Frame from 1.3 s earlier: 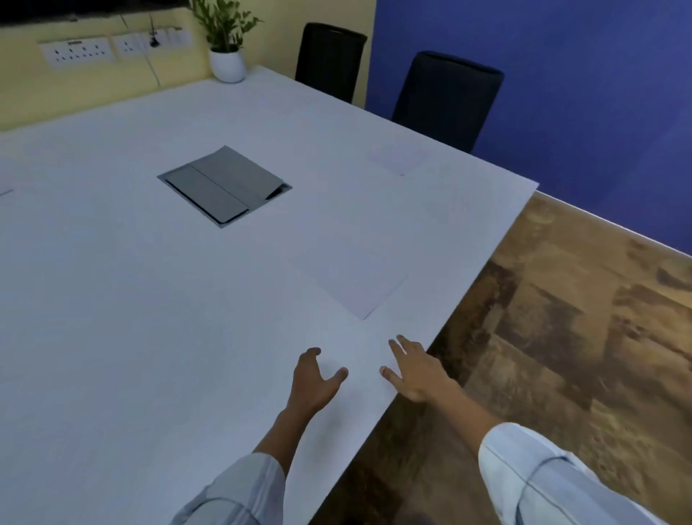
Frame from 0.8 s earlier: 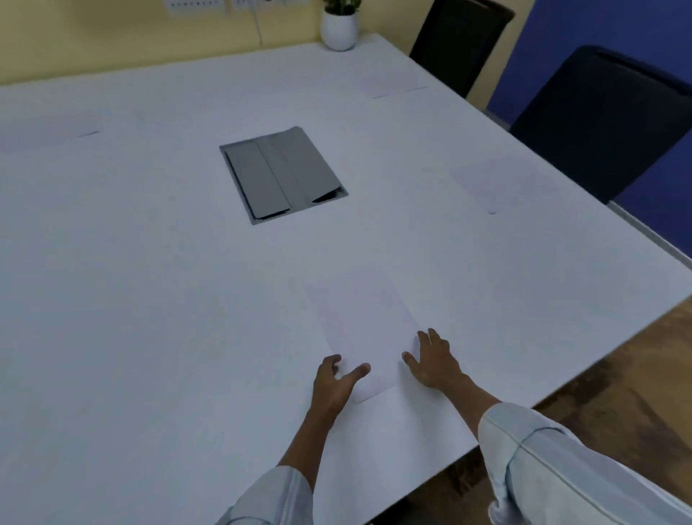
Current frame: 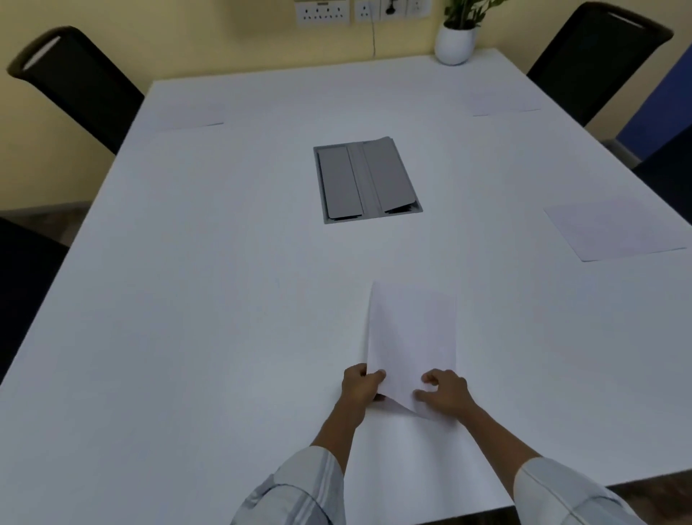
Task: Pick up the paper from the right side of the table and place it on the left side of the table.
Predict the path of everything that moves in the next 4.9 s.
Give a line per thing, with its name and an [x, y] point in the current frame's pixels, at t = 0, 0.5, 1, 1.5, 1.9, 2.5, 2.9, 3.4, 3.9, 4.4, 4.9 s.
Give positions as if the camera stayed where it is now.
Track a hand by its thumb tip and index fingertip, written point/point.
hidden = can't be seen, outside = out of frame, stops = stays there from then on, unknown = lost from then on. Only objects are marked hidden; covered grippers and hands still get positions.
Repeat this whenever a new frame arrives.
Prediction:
white sheet of paper: [412, 346] [336, 349] [55, 404] outside outside outside outside [80, 278] [110, 298] stops
left hand: [384, 373]/[384, 373] [305, 381]/[306, 366] outside outside outside outside outside [45, 254]/[56, 246] [77, 280]/[87, 271] [69, 302]/[117, 278] [73, 304]/[121, 279]
right hand: [413, 394]/[423, 382] [364, 381]/[388, 377] [135, 387]/[135, 382] outside outside outside outside [76, 311]/[95, 315] [105, 329]/[114, 339] [86, 319]/[133, 321] [57, 323]/[130, 320]

